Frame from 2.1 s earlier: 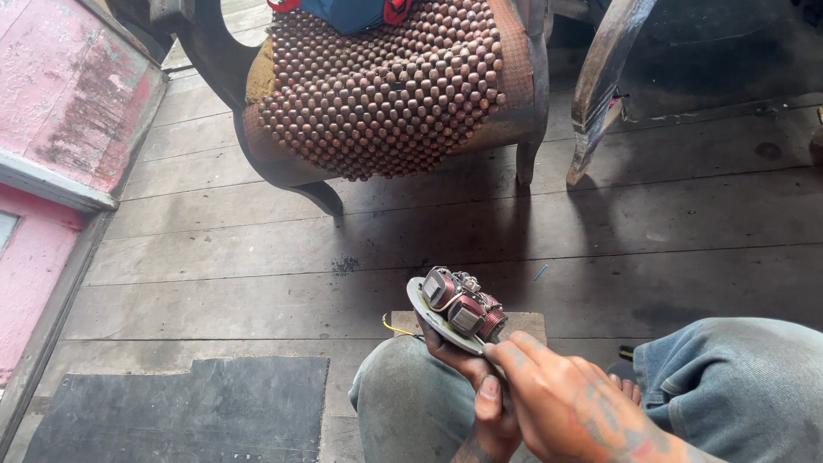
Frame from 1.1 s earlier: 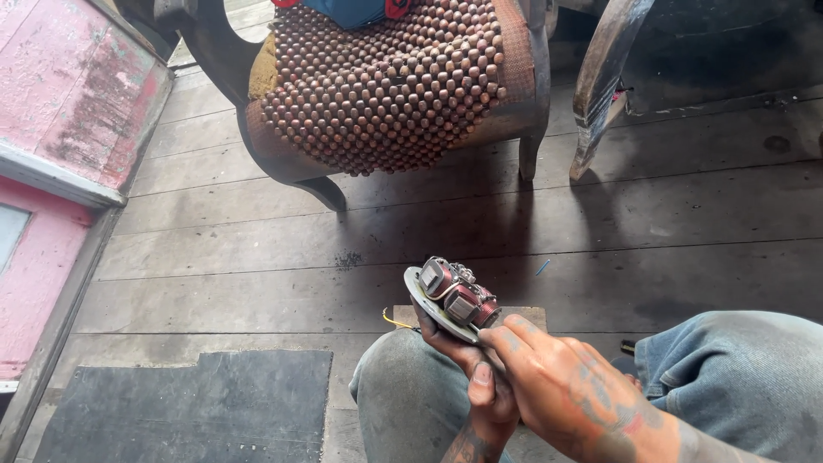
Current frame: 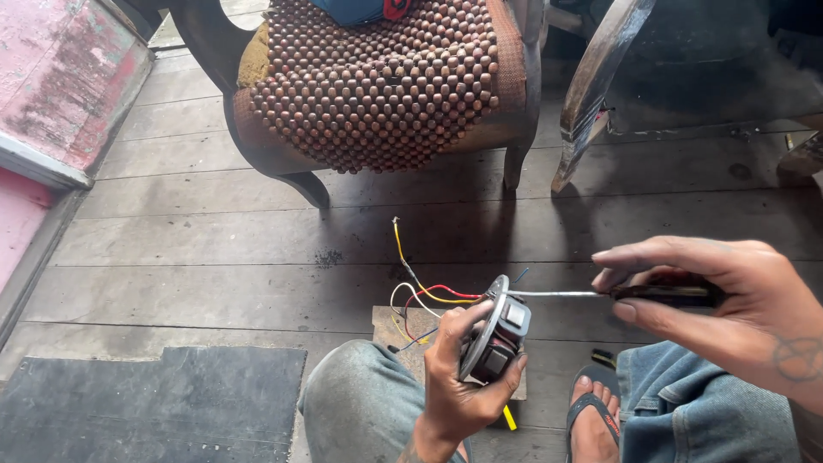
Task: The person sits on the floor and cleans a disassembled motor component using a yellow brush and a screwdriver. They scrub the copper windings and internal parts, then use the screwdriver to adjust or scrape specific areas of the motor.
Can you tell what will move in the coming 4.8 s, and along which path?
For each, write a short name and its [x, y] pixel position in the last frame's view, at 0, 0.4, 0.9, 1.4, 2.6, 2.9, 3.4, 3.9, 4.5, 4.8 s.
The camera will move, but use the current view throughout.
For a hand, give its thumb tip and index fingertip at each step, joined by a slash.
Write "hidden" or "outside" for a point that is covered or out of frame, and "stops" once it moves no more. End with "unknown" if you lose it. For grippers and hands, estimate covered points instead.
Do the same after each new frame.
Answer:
round motor stator with copper coils: [495, 334] [498, 367] [505, 375] [500, 373] [495, 373] [497, 374] [498, 376] [501, 377] [500, 371] [498, 370]
dark-handled screwdriver: [624, 295] [653, 336] [623, 361] [573, 393] [575, 403] [581, 392] [582, 375] [582, 372] [576, 407] [577, 401]
left hand: [522, 359]/[487, 306] [519, 398]/[498, 346] [522, 407]/[510, 355] [522, 401]/[510, 352] [516, 402]/[505, 351] [516, 403]/[507, 349] [518, 408]/[508, 355] [520, 408]/[509, 356] [518, 395]/[505, 349] [517, 394]/[504, 349]
right hand: [618, 315]/[596, 271] [657, 358]/[641, 303] [623, 378]/[616, 353] [564, 414]/[548, 372] [556, 416]/[565, 390] [565, 407]/[567, 378] [584, 399]/[588, 368] [583, 398]/[592, 363] [567, 422]/[574, 388] [563, 421]/[573, 386]

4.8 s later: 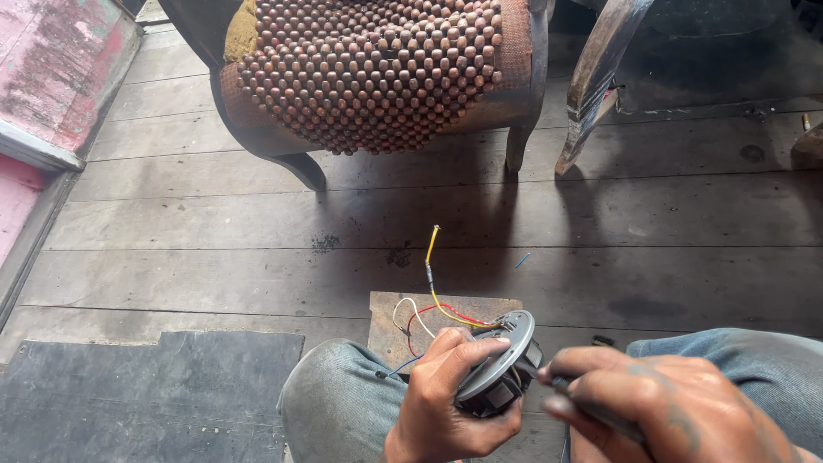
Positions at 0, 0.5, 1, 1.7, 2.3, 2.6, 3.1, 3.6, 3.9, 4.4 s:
round motor stator with copper coils: [498, 364] [494, 363] [491, 358] [461, 342] [428, 321] [427, 320] [422, 321] stops
dark-handled screwdriver: [581, 400] [577, 403] [579, 376] [723, 263] outside outside [763, 186] [736, 180] [717, 171] [712, 166]
left hand: [517, 388]/[504, 343] [519, 389]/[503, 339] [516, 386]/[498, 335] [454, 371]/[435, 310] [357, 309]/[392, 299] [355, 306]/[386, 306] [348, 308]/[388, 298] [345, 310]/[401, 288] [344, 306]/[404, 285] [346, 305]/[406, 282]
right hand: [566, 420]/[577, 384] [562, 413]/[579, 379] [558, 400]/[573, 373] [727, 274]/[731, 251] outside/[817, 169] outside/[793, 156] outside/[756, 139] outside/[739, 132] outside/[724, 125] outside/[713, 126]

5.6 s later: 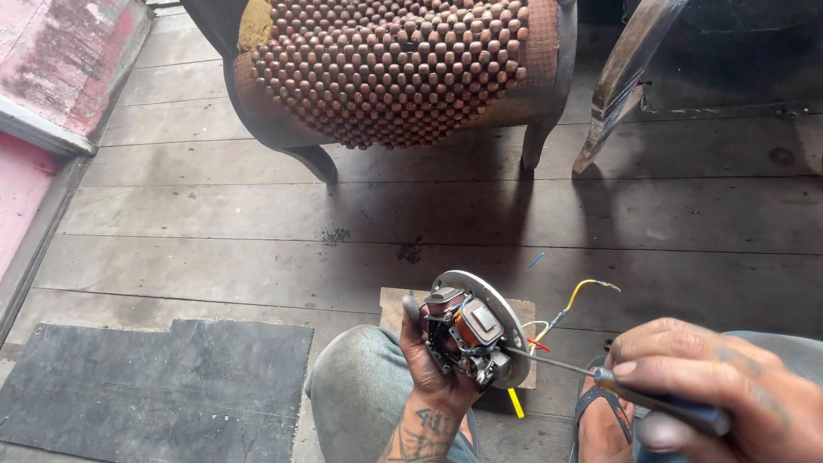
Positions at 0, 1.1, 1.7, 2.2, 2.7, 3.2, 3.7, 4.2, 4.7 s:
round motor stator with copper coils: [472, 331] [469, 326] [473, 325] [476, 328] [462, 321] [465, 319] [465, 321] [456, 321] [465, 324]
dark-handled screwdriver: [610, 381] [563, 386] [555, 393] [559, 387] [550, 394] [534, 375] [539, 375] [639, 390] [571, 364]
right hand: [654, 431]/[626, 367] [570, 438]/[572, 396] [554, 440]/[558, 393] [564, 423]/[559, 393] [552, 383]/[554, 402] [561, 430]/[542, 386] [553, 429]/[541, 380] [677, 451]/[658, 392] [591, 408]/[580, 360]

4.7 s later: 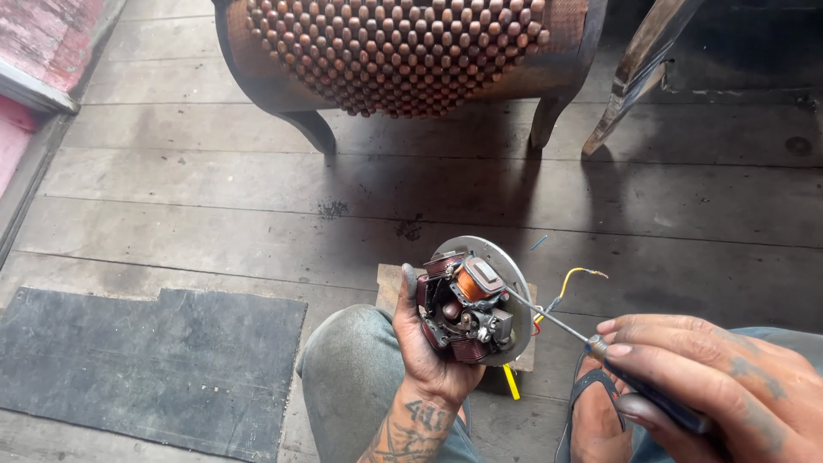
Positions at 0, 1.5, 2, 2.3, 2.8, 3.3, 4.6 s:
round motor stator with copper coils: [472, 302] [467, 298] [479, 324] [475, 345] [464, 432] outside [424, 317]
dark-handled screwdriver: [602, 349] [702, 360] outside outside outside outside [533, 325]
left hand: [404, 268]/[456, 268] [408, 263]/[456, 267] [435, 291]/[464, 280] [428, 314]/[456, 302] [424, 389]/[443, 391] outside [394, 265]/[417, 274]
right hand: [623, 398]/[612, 345] [758, 433]/[726, 360] outside outside outside outside [573, 362]/[614, 352]

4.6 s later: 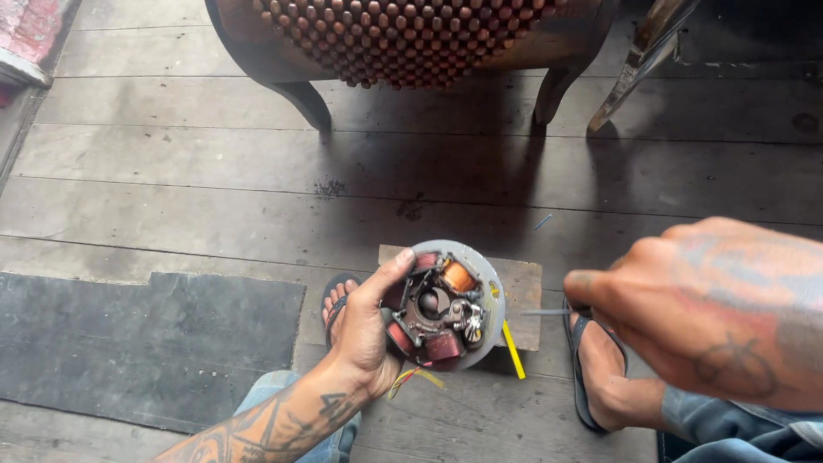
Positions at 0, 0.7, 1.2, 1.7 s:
round motor stator with copper coils: [440, 305] [474, 309] [493, 314] [488, 309]
dark-handled screwdriver: [556, 311] [551, 324] [566, 335] [576, 325]
left hand: [409, 252]/[431, 261] [433, 248]/[452, 255] [453, 249]/[461, 267] [448, 244]/[469, 258]
right hand: [598, 348]/[640, 338] [667, 390]/[630, 361] [668, 363]/[651, 364] [673, 357]/[673, 368]

